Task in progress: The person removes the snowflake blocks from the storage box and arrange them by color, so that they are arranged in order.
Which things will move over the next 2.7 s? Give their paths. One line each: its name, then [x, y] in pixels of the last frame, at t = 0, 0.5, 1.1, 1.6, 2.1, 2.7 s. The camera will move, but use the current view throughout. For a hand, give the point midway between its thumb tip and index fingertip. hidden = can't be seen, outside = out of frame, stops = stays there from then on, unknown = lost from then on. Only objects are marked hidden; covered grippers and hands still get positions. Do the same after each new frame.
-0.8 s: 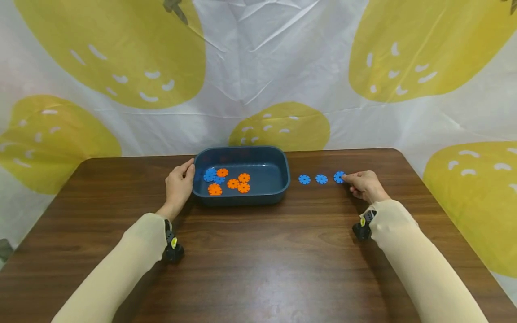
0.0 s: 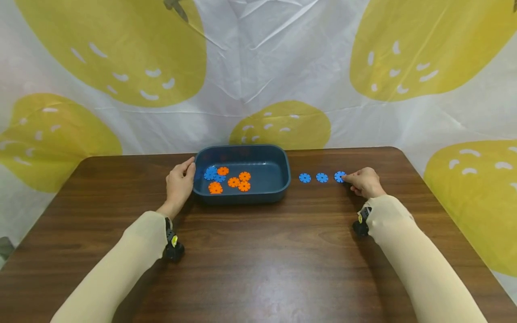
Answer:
right hand: [343, 180] [342, 181] [342, 181] [342, 180] [341, 180] [331, 168]

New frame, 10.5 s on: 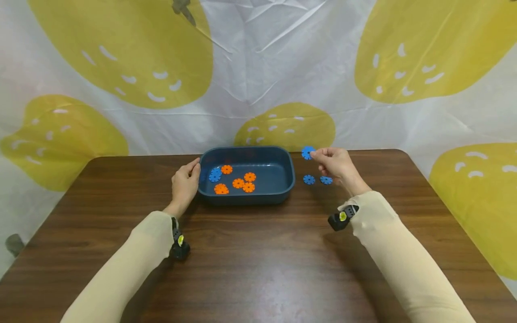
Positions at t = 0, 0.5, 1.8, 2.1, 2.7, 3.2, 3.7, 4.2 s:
blue snowflake block: [308, 153] [331, 156] [362, 176] stops
right hand: [312, 155] [334, 160] [361, 177] [361, 178] [361, 180] stops

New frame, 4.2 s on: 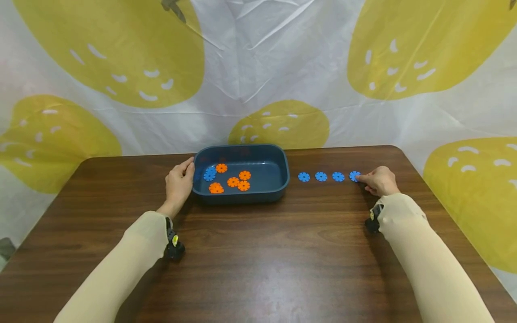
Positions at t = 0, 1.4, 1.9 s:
right hand: [356, 179] [354, 174] [324, 155]

